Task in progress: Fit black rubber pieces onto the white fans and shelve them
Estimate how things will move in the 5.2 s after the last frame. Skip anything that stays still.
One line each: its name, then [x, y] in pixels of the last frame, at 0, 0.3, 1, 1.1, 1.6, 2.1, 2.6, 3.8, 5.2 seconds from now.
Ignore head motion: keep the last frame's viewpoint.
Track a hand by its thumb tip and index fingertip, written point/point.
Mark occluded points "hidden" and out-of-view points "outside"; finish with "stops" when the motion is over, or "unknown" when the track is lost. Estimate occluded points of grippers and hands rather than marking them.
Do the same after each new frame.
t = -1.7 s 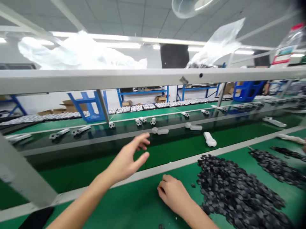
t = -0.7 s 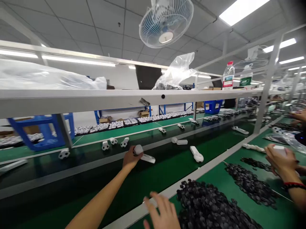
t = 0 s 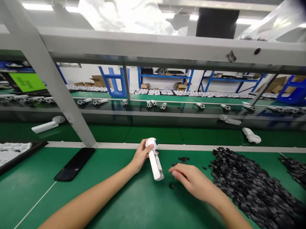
white handheld fan: [154, 158] [157, 167] [164, 183] [164, 183] [164, 182] [160, 179] [157, 171] [159, 166] [164, 159]
black rubber piece: [172, 186] [171, 185] [167, 166] [166, 167] [169, 167] hidden hidden hidden hidden
black rubber piece: hidden hidden hidden hidden hidden [177, 165] [174, 162] [177, 164] [167, 170]
left hand: [154, 145]/[154, 142] [158, 151]/[156, 147] [165, 158]/[166, 155] [166, 160]/[167, 156] [171, 170]/[166, 159] [165, 161]/[165, 157] [166, 157]/[162, 146] [171, 172]/[168, 155] [170, 180]/[166, 156]
right hand: [173, 174]/[166, 175] [172, 188]/[171, 190] [168, 167]/[168, 172] [167, 168]/[168, 173] [169, 168]/[172, 173] [180, 164]/[177, 166] [175, 162]/[174, 167] [181, 160]/[178, 168] [166, 171]/[170, 176]

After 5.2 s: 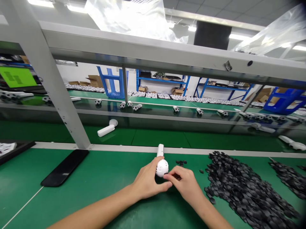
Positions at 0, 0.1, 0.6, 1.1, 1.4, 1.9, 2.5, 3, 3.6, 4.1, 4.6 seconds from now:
white handheld fan: [162, 163] [161, 164] [158, 160] [160, 160] [161, 155] [162, 156] [164, 160] [160, 157] [160, 154] [164, 156] [164, 156]
black rubber piece: hidden hidden hidden [178, 162] [178, 165] [167, 170] [168, 172] hidden hidden hidden hidden
black rubber piece: hidden hidden hidden hidden hidden hidden hidden [182, 157] [183, 162] [175, 172] [173, 168]
left hand: [169, 184]/[164, 159] [170, 183]/[164, 160] [164, 166]/[162, 158] [165, 167]/[163, 157] [165, 175]/[164, 161] [164, 177]/[167, 161] [168, 179]/[169, 168] [162, 166]/[163, 162] [162, 169]/[156, 148] [165, 173]/[163, 158] [165, 174]/[164, 159]
right hand: [165, 174]/[168, 180] [165, 175]/[170, 181] [181, 159]/[177, 160] [179, 158]/[178, 162] [179, 160]/[178, 165] [168, 169]/[168, 162] [165, 172]/[168, 170] [184, 157]/[181, 156] [183, 160]/[184, 160] [171, 169]/[175, 177] [173, 168]/[167, 165]

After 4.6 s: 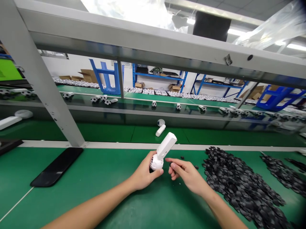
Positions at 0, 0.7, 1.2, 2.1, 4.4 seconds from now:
white handheld fan: [162, 153] [162, 168] [165, 176] [164, 176] [119, 123]
black rubber piece: [171, 165] [169, 168] [165, 173] [166, 173] hidden
left hand: [163, 170]/[162, 155] [165, 182]/[158, 174] [165, 169]/[165, 175] [162, 176]/[161, 177] [123, 131]/[120, 129]
right hand: [171, 164]/[164, 161] [170, 167]/[172, 176] [167, 173]/[168, 181] [167, 173]/[169, 180] [172, 163]/[168, 160]

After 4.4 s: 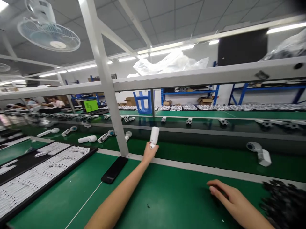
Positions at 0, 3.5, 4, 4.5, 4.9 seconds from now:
white handheld fan: [154, 138] [224, 145] stops
white handheld fan: [106, 135] [106, 135] [106, 135] [106, 135] [153, 137]
left hand: [158, 145]/[155, 144] [123, 170]/[118, 157] [123, 168]/[119, 157] [127, 167]/[126, 155] [152, 144]/[150, 139]

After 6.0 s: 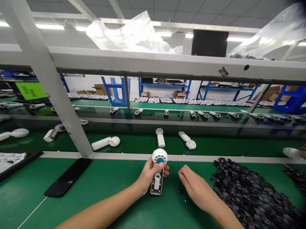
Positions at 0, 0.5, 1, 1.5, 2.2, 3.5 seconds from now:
white handheld fan: [158, 170] [154, 183] [157, 189] stops
left hand: [162, 161]/[162, 162] [164, 166]/[162, 159] [172, 179]/[169, 168] [177, 186]/[171, 172] [175, 185]/[171, 171] [171, 178]/[169, 166]
right hand: [181, 174]/[182, 181] [172, 178]/[172, 185] [171, 181]/[172, 188] [176, 184]/[175, 190] [175, 182]/[174, 187] [182, 187]/[179, 186]

